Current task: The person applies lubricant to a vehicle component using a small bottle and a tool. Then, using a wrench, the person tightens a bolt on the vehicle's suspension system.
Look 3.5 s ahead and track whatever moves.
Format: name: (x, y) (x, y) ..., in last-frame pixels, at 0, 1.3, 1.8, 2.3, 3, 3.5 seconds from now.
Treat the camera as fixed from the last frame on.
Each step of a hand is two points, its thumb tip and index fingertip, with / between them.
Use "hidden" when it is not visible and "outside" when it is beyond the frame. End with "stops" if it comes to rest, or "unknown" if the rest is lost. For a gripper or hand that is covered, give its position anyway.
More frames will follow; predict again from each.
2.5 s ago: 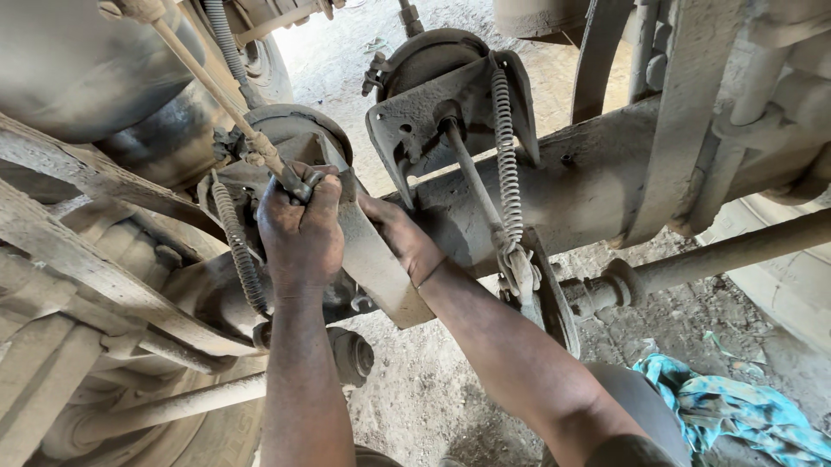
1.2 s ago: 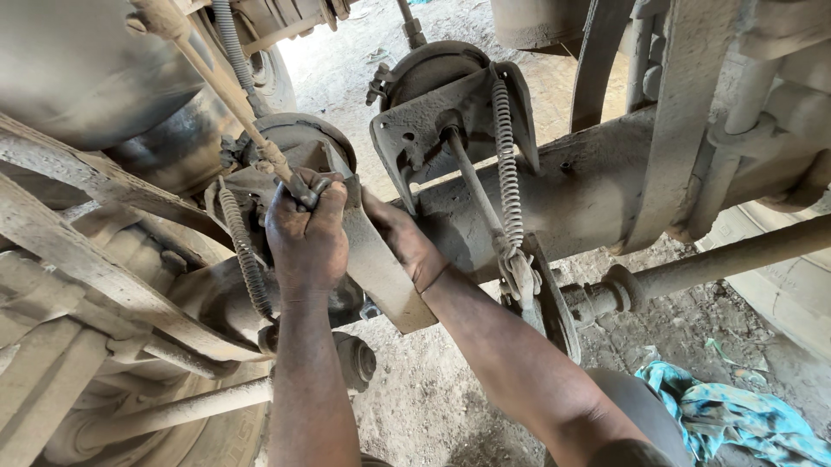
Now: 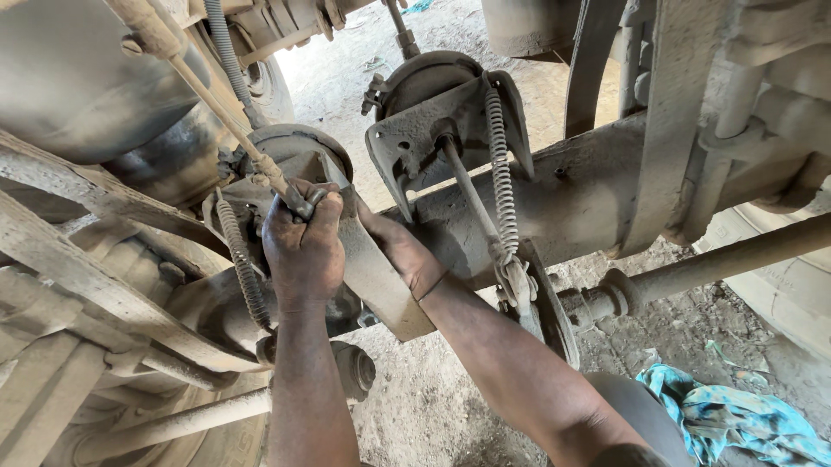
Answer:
metal linkage rod with ball-joint end: (270, 169) hidden hidden hidden (285, 177) (258, 182)
left hand: (333, 198)/(333, 199) (347, 183)/(342, 186) unknown
right hand: (362, 207)/(326, 204) (406, 194)/(381, 202) (419, 189)/(401, 200) (415, 194)/(400, 205) (362, 207)/(336, 209) (349, 212)/(316, 209)

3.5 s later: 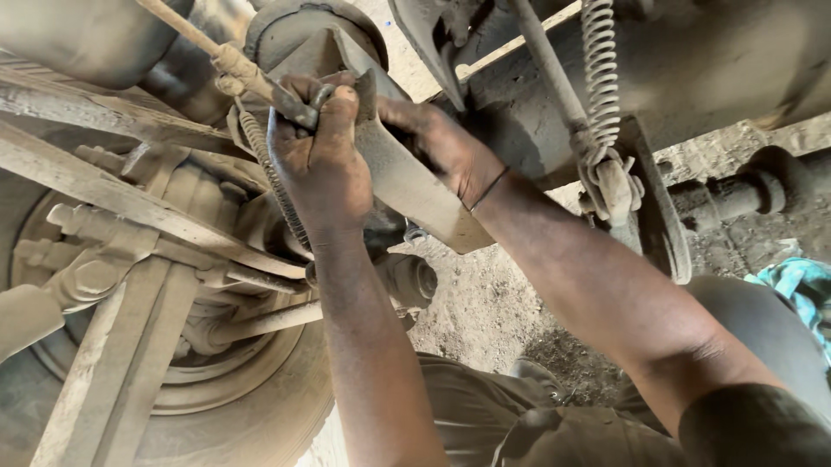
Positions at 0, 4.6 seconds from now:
left hand: (345, 100)/(333, 109) (361, 98)/(358, 100)
right hand: (380, 104)/(343, 106) (424, 97)/(395, 99)

